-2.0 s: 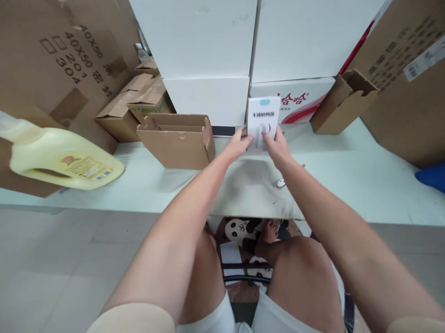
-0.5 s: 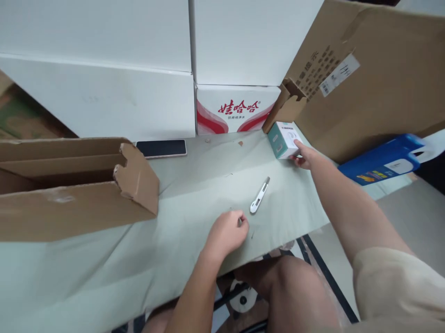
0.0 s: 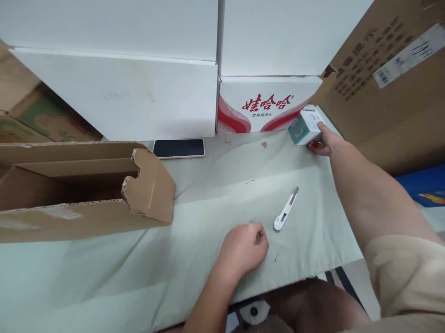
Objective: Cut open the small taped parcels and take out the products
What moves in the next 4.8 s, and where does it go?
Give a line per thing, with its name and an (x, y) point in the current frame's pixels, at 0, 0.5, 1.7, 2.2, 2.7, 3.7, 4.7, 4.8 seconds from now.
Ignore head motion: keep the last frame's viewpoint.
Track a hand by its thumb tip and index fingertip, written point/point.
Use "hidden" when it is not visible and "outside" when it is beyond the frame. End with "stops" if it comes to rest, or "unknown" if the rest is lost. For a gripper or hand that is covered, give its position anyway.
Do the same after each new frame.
open plain cardboard box: (80, 191) (80, 191) (387, 167) (344, 138) (333, 111) stops
cardboard parcel with green print: (45, 111) (45, 111) (45, 111) (45, 111) (45, 111) (38, 117) (206, 237) (208, 232)
left hand: (259, 239)/(266, 246) (253, 258)/(257, 258) (233, 266)/(234, 276) (243, 246)/(241, 256) (252, 229)/(251, 237) unknown
right hand: (318, 123)/(317, 133) (285, 141)/(287, 139) (425, 222)/(422, 206) (394, 147)/(378, 143) (352, 128)/(329, 136) outside (273, 231)/(275, 222) (276, 225)/(277, 216)

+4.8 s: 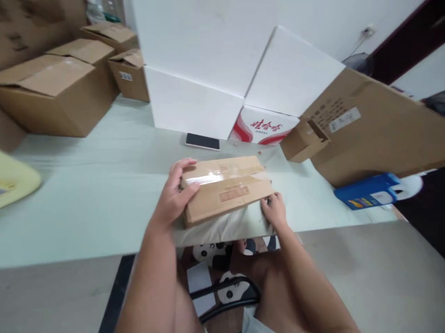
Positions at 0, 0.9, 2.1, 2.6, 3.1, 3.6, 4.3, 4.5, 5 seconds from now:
cardboard parcel with green print: (226, 188) (242, 187) (246, 189) (242, 188) (241, 187) (237, 189) (223, 196) (223, 191) (224, 191)
white utility knife: (271, 195) (320, 191) (284, 201) (297, 195) (306, 184) (298, 183) (288, 181) stops
light blue product box: hidden hidden hidden hidden hidden hidden (266, 193) (266, 193) (277, 186)
left hand: (198, 183)/(196, 164) (218, 186)/(215, 169) (224, 191)/(219, 180) (222, 190)/(218, 178) (223, 185)/(215, 171) (218, 178)/(201, 178) (238, 202)/(229, 201) (224, 196)/(216, 197) (242, 175)/(233, 172)
right hand: (262, 201)/(263, 197) (309, 175)/(294, 173) (252, 190)/(251, 193) (268, 184)/(264, 189) (293, 173)/(293, 175) (297, 174)/(283, 182) (291, 197)/(267, 204) (294, 196)/(278, 199) (310, 193)/(301, 190)

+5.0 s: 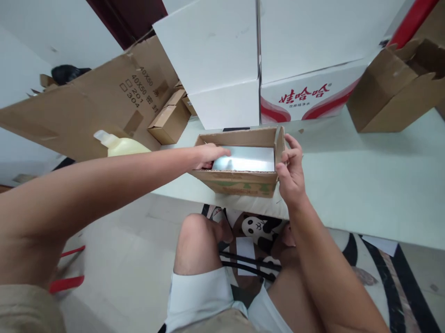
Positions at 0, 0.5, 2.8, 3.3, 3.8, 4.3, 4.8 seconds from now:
cardboard parcel with green print: (240, 170) (241, 164) (192, 133) (187, 133) stops
light blue product box: (245, 159) (240, 151) (278, 127) (262, 122) (252, 82) (389, 150) (389, 131)
left hand: (233, 153)/(223, 151) (226, 140)/(222, 140) (239, 128)/(235, 117) (251, 144)/(251, 122) (244, 114)/(243, 97) (263, 176)/(270, 178) (264, 177)/(260, 186)
right hand: (278, 164)/(279, 163) (275, 164)/(276, 163) (292, 149)/(280, 136) (266, 146)/(281, 124) (261, 116)/(273, 92) (425, 172)/(435, 169) (439, 141)/outside

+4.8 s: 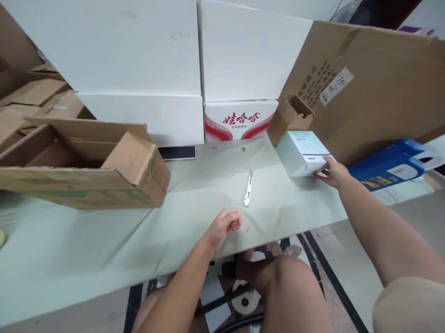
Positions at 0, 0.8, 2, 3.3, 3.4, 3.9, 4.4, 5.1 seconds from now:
cardboard parcel with green print: (87, 166) (87, 166) (123, 156) (310, 128) (306, 126) (293, 117) (286, 119) (286, 119)
light blue product box: (304, 154) (276, 118) (276, 118) (276, 118) (276, 118) hidden hidden hidden
left hand: (242, 214)/(238, 226) (223, 195)/(216, 212) (189, 227)/(180, 244) (227, 195)/(213, 208) (228, 195)/(215, 209) (227, 194)/(214, 207) (200, 199)/(192, 214) (74, 227)/(93, 241)
right hand: (321, 158)/(324, 158) (288, 127)/(283, 130) (183, 166)/(180, 157) (337, 141)/(332, 137) (334, 137)/(325, 135) (313, 115)/(300, 123) (230, 143)/(225, 149) (52, 153)/(56, 134)

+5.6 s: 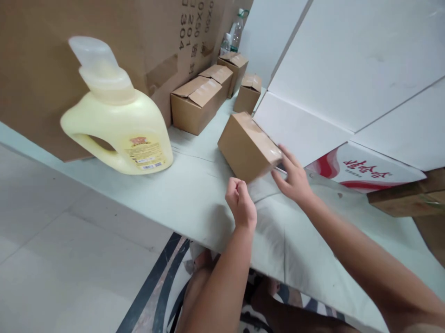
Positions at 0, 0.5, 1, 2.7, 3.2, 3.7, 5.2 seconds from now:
white utility knife: hidden hidden hidden (411, 306) outside hidden hidden
small cardboard parcel with white label: (249, 148) (333, 224) (323, 222) (350, 245) (345, 240) (328, 231) (339, 228)
white Super Meal chocolate box: hidden hidden hidden hidden (377, 241) (377, 241) (344, 217)
left hand: (242, 179)/(242, 192) (334, 217)/(315, 183) (335, 221)/(320, 198) (344, 246)/(333, 220) (347, 247)/(329, 208) (350, 230)/(323, 213) (318, 208)/(303, 220)
right hand: (273, 172)/(271, 151) (382, 249)/(382, 232) (345, 247)/(342, 234) (418, 287)/(391, 278) outside (383, 252)/(374, 240) (370, 245)/(349, 208)

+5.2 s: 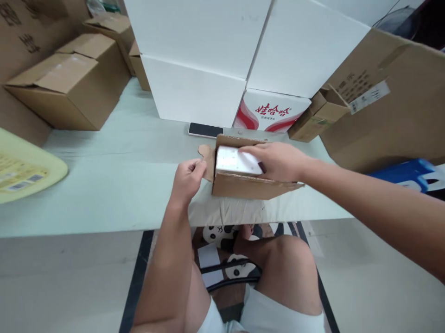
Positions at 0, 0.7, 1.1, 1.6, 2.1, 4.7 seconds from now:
small cardboard parcel with white label: (252, 171) (146, 133) (143, 134) (143, 134) (143, 134) (167, 134)
white Super Meal chocolate box: (240, 161) (272, 157) (275, 167) (243, 166) (279, 111) (287, 131)
left hand: (207, 162)/(196, 177) (139, 157)/(137, 173) (245, 173)/(242, 176) (237, 170)/(229, 165) (261, 130)/(241, 98) (216, 196)/(223, 198)
right hand: (255, 174)/(239, 152) (283, 170)/(274, 165) (266, 174)/(251, 176) (262, 179)/(256, 170) (272, 137)/(276, 117) (169, 152)/(173, 157)

